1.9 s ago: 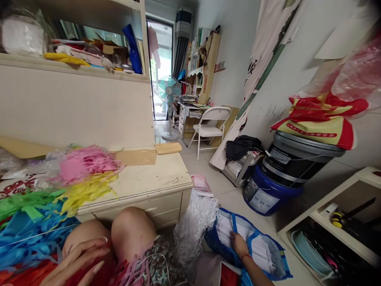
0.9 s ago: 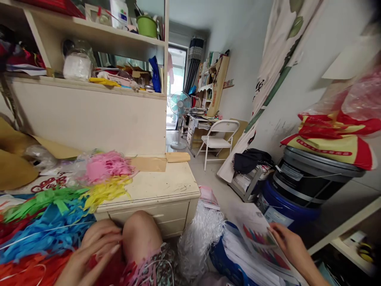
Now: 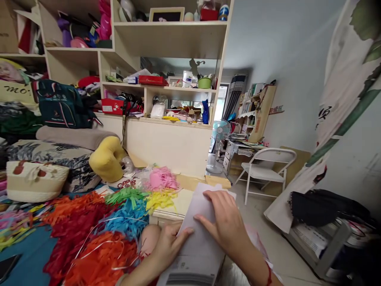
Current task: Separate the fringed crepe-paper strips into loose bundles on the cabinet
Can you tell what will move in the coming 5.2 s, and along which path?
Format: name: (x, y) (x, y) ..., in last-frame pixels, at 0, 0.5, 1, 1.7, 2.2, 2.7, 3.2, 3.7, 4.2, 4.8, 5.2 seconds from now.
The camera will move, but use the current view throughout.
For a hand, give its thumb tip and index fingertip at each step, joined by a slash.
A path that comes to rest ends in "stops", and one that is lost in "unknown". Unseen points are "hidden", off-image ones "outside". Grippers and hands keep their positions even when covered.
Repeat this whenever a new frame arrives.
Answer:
white printed cardboard envelope: (198, 242) (208, 257) (217, 245) (219, 241) (202, 224) (198, 238) (203, 231) (195, 210) (193, 217) (191, 228) (195, 233)
left hand: (193, 226)/(190, 242) (190, 228)/(193, 232) (196, 255)/(187, 209) (203, 235)/(203, 218) (178, 219)/(185, 228) (170, 207)/(176, 222) (173, 198)/(179, 195) (169, 211)/(178, 217) (173, 215)/(181, 214) (165, 209)/(157, 211) (165, 209)/(161, 207)
right hand: (197, 214)/(202, 196) (206, 224)/(210, 235) (215, 208)/(220, 223) (204, 198)/(220, 216) (222, 198)/(210, 200) (224, 210)/(212, 219) (222, 212)/(211, 219) (216, 228)/(206, 230) (222, 220)/(223, 209) (220, 214)/(223, 210) (228, 220)/(224, 215)

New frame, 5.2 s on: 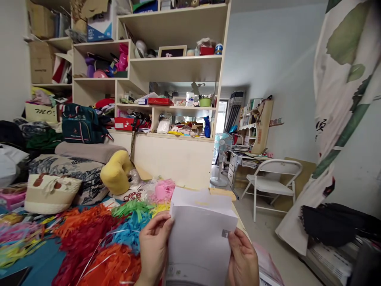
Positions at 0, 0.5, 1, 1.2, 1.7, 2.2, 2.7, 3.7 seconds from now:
white printed cardboard envelope: (200, 242) (201, 244) (199, 250) (202, 253) (204, 252) (207, 259) (203, 258) (211, 271)
left hand: (172, 218)/(168, 217) (173, 224)/(169, 225) (176, 226)/(173, 224) (178, 231)/(177, 227) (180, 230)/(176, 225) (181, 232)/(182, 232) (178, 230)/(177, 236) (185, 248)/(187, 253)
right hand: (230, 229)/(227, 226) (232, 234)/(229, 232) (228, 231)/(223, 223) (230, 233)/(226, 230) (228, 233)/(227, 234) (232, 234)/(225, 239) (233, 238)/(222, 237) (235, 249)/(225, 247)

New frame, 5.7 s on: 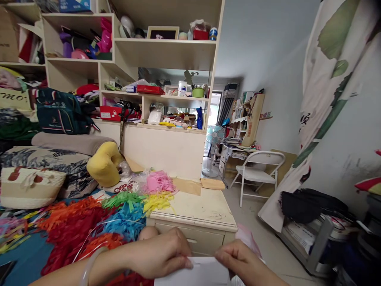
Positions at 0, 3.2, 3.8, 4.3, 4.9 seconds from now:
white printed cardboard envelope: (195, 274) (206, 272) (199, 267) (210, 272) (215, 279)
right hand: (214, 248)/(219, 284) (211, 247)/(213, 248) (216, 285)/(203, 265) (224, 281)/(218, 273) (211, 269)/(216, 276)

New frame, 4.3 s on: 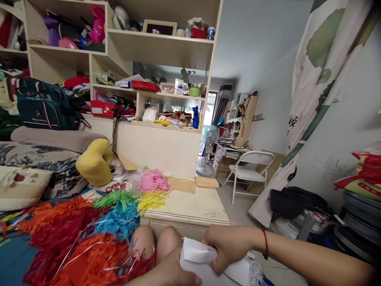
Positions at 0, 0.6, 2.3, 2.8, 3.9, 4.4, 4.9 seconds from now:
white printed cardboard envelope: (205, 267) (210, 274) (190, 239) (164, 215) hidden hidden (172, 258)
folded tan paper sheet: (207, 182) (207, 182) (207, 182) (207, 182) (207, 182) (207, 181) (210, 229)
left hand: outside/(207, 266) (202, 282)/(203, 261) (179, 214)/(173, 220) (158, 207)/(151, 222) unknown
right hand: (219, 275)/(213, 268) (206, 264)/(211, 271) (195, 200)/(207, 212) (162, 182)/(162, 183) (186, 183)/(187, 181) (202, 179)/(203, 178) (220, 209)/(212, 201)

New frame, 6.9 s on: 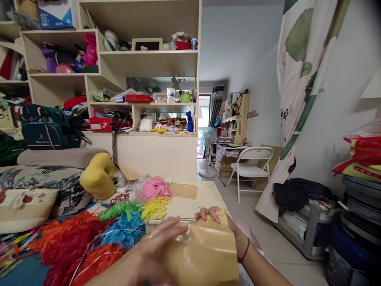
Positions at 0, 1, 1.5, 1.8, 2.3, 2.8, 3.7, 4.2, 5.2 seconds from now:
white printed cardboard envelope: hidden (200, 283) (200, 285) outside outside outside outside (189, 278) (197, 262)
folded tan paper sheet: (202, 253) (195, 255) (196, 258) (197, 258) (198, 263) (201, 262) (199, 258) (206, 244) (191, 209)
left hand: outside/(182, 285) outside unknown
right hand: (217, 223)/(221, 225) (203, 236)/(197, 222) (203, 260)/(196, 250) (202, 260)/(207, 268) (211, 265)/(203, 260) (217, 263)/(206, 256) (218, 262)/(208, 263) (234, 231)/(235, 241) (194, 237)/(195, 234)

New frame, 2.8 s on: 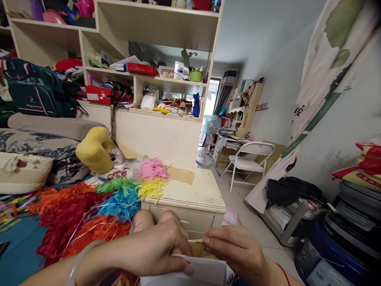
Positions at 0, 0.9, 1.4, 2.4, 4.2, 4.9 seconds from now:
white printed cardboard envelope: (193, 273) (189, 271) (187, 263) (194, 245) (200, 196) (191, 193)
folded tan paper sheet: (200, 249) (198, 244) (207, 231) (193, 195) (121, 181) (121, 183)
left hand: (195, 277)/(193, 278) (195, 273)/(196, 270) (195, 255)/(192, 254) (191, 216)/(188, 220) (127, 179)/(126, 178) (132, 244)/(133, 251)
right hand: (215, 249)/(205, 242) (215, 248)/(206, 248) (237, 223)/(237, 232) (191, 221)/(193, 218) (205, 187)/(204, 189) (172, 258)/(165, 260)

